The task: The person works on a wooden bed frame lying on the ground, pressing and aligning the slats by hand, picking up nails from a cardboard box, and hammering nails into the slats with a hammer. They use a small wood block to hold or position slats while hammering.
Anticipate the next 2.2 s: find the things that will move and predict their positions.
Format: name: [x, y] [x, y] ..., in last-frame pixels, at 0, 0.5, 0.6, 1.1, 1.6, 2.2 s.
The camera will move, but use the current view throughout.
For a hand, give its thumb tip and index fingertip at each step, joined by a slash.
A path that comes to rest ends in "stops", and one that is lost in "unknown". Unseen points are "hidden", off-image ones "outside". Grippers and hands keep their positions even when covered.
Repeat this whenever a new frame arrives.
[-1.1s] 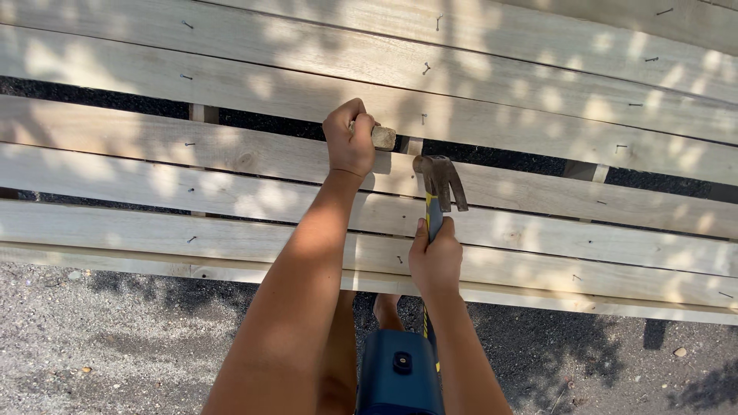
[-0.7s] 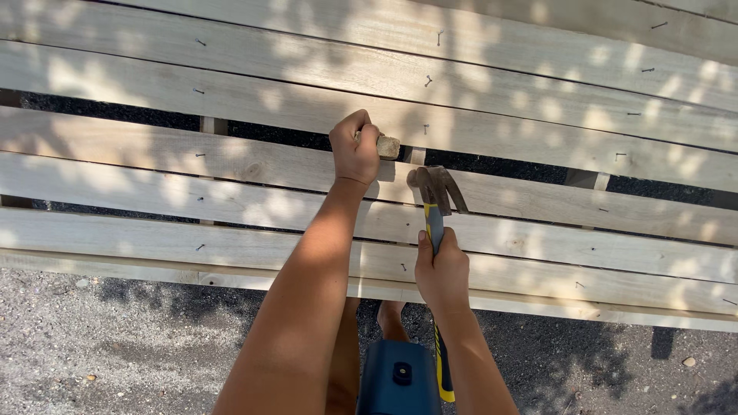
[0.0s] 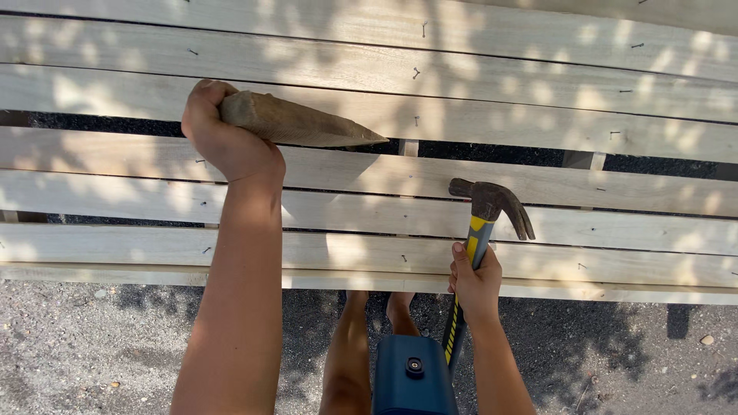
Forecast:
claw hammer with gray and yellow handle: [476, 244] [512, 247] [506, 252] [429, 270] [436, 226] [565, 232]
wedge-shaped wood block: [300, 121] [357, 243] [337, 248] [304, 223] [288, 206] [288, 206]
left hand: [212, 91]/[225, 114] [235, 218]/[268, 225] [211, 230]/[255, 235] [199, 167]/[221, 193] [341, 187]/[324, 158] [353, 161]/[340, 123]
right hand: [457, 244]/[458, 254] [493, 247]/[512, 256] [489, 252]/[497, 258] [417, 267]/[430, 263] [425, 227]/[437, 233] [466, 159]/[474, 134]

